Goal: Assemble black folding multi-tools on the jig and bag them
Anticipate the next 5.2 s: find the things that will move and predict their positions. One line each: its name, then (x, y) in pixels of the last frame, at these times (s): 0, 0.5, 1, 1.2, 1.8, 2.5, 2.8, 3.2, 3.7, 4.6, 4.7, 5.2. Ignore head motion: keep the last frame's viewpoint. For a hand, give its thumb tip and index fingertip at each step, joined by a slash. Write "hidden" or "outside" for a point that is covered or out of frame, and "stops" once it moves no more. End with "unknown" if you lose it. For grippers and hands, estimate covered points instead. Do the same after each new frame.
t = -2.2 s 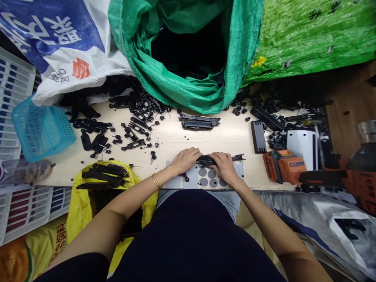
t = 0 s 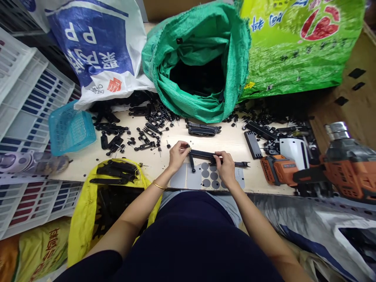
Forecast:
black folding multi-tool: (208, 157) (208, 158) (208, 159) (209, 158) (219, 165) (220, 168) (221, 167) (220, 168) (215, 164) (221, 163) (222, 163) (217, 170)
left hand: (189, 148)/(187, 145) (192, 151)/(190, 150) (191, 150)/(189, 149) (191, 155)/(188, 147) (193, 163)/(185, 149) (194, 161)/(188, 147) (194, 162)/(188, 147) (194, 161)/(188, 147) (207, 160)/(210, 156) (217, 183)/(214, 188) (217, 180)/(215, 184) (210, 163)/(222, 175)
right hand: (216, 155)/(215, 155) (212, 165)/(214, 154) (214, 165)/(215, 153) (215, 166)/(217, 154) (200, 157)/(190, 144) (198, 158)/(190, 145) (200, 158)/(191, 144) (199, 157)/(190, 146) (221, 183)/(218, 184) (221, 154)/(215, 163) (224, 152)/(217, 162) (222, 159)/(217, 168)

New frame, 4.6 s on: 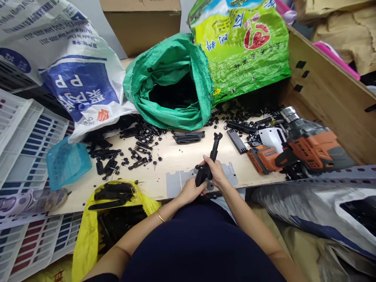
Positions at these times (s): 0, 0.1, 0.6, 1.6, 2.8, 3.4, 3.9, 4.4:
black folding multi-tool: (208, 163) (208, 162) (205, 170) (206, 169) (206, 168) (212, 162) (206, 166) (197, 189)
left hand: (207, 182)/(206, 188) (207, 180)/(206, 184) (195, 164)/(211, 174) (198, 166)/(208, 166) (196, 171)/(205, 166) (207, 199)/(204, 161) (199, 175)/(202, 157) (193, 199)/(195, 188)
right hand: (203, 154)/(201, 164) (205, 152)/(203, 162) (205, 158)/(204, 168) (207, 157)/(205, 169) (204, 156)/(202, 170) (212, 148)/(207, 160) (216, 169)/(221, 160) (200, 204)/(212, 209)

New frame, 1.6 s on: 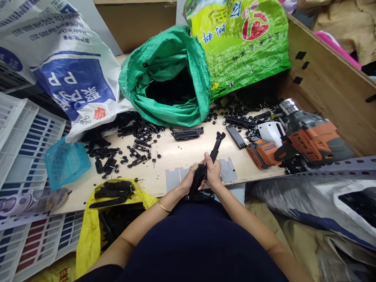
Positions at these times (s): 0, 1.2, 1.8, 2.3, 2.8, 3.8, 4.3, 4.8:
black folding multi-tool: (205, 165) (206, 164) (211, 157) (205, 162) (195, 184) (191, 142) (186, 136) (181, 137)
black rectangular tool body: (236, 137) (236, 137) (236, 137) (236, 137) (236, 137) (234, 132) (229, 148) (215, 157)
left hand: (197, 162)/(207, 162) (195, 167)/(204, 162) (207, 194)/(203, 157) (198, 171)/(201, 153) (192, 195)/(194, 184) (204, 149)/(202, 137) (198, 139)/(193, 124) (198, 151)/(194, 137)
right hand: (206, 153)/(204, 165) (203, 152)/(201, 165) (211, 144)/(206, 156) (215, 165)/(220, 155) (199, 199)/(211, 204) (228, 140)/(230, 135) (229, 148)/(228, 145) (213, 156)/(215, 152)

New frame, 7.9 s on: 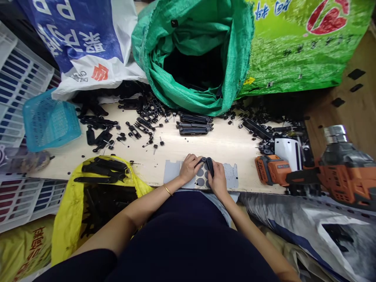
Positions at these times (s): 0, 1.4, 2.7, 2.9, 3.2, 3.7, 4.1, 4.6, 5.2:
left hand: (203, 162)/(204, 157) (203, 162)/(204, 157) (205, 163)/(205, 160) (205, 161)/(206, 158) (208, 161)/(210, 157) (211, 160)/(213, 155) (210, 162)/(213, 156) (208, 164)/(213, 156) (201, 157)/(206, 145)
right hand: (210, 172)/(210, 158) (210, 172)/(211, 157) (210, 172)/(209, 158) (210, 172)/(210, 158) (211, 172)/(212, 157) (213, 172)/(215, 156) (213, 172)/(214, 157) (213, 172)/(213, 157) (255, 101)/(256, 101)

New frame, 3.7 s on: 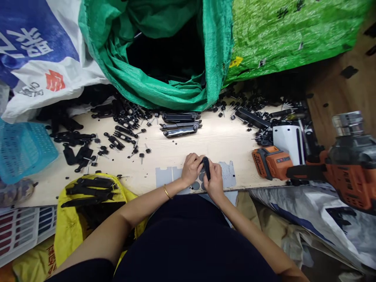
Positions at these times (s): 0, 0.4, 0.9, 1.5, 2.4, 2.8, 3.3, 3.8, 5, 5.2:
black rectangular tool body: (206, 168) (206, 167) (207, 167) (204, 166) (202, 161) (202, 169) (203, 171) (202, 173) (204, 187) (204, 185)
long black forked arm: hidden hidden hidden hidden (233, 133) (233, 144) (231, 147) (229, 147) (231, 155) (229, 154)
left hand: (204, 161)/(206, 155) (203, 163)/(206, 156) (201, 166)/(205, 157) (193, 159)/(197, 146) (196, 164)/(199, 161) (206, 179)/(206, 175) (207, 180)/(206, 177) (204, 183)/(205, 179) (202, 196)/(204, 186) (201, 194)/(203, 185)
right hand: (207, 174)/(207, 157) (207, 174)/(207, 157) (208, 174)/(206, 158) (247, 84)/(249, 83) (234, 149)/(237, 148) (224, 161)/(222, 172) (218, 164)/(207, 170) (217, 168)/(218, 181) (216, 174)/(214, 184) (214, 171)/(213, 181)

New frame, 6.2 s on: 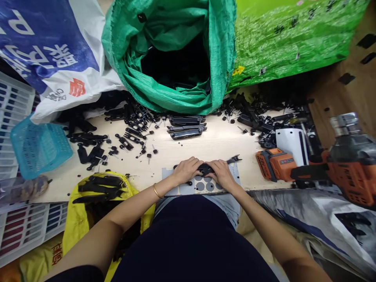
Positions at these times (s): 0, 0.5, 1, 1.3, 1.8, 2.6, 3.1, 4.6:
black rectangular tool body: (203, 168) (202, 165) (192, 163) (192, 163) (193, 165) (188, 166) (191, 165) (190, 161)
short black link piece: (189, 183) (186, 178) (182, 172) (182, 172) (183, 173) (181, 175) (180, 173) (181, 160)
long black forked arm: (228, 161) (219, 167) (224, 164) (224, 164) (232, 163) (228, 162) (230, 165) (226, 165)
small black knob screw: (149, 157) (149, 157) (149, 157) (149, 155) (172, 154) hidden hidden hidden
left hand: (200, 172)/(204, 164) (202, 171)/(206, 162) (163, 161)/(170, 152) (148, 159)/(152, 152) (176, 156)/(174, 150) (176, 167)/(178, 161) (172, 168)/(173, 153) (185, 166)/(174, 151)
right hand: (206, 174)/(204, 163) (222, 151)/(221, 144) (243, 130)/(242, 125) (244, 136)/(240, 132) (212, 164)/(210, 165) (205, 162)/(201, 161) (201, 173)/(205, 152) (190, 162)/(177, 152)

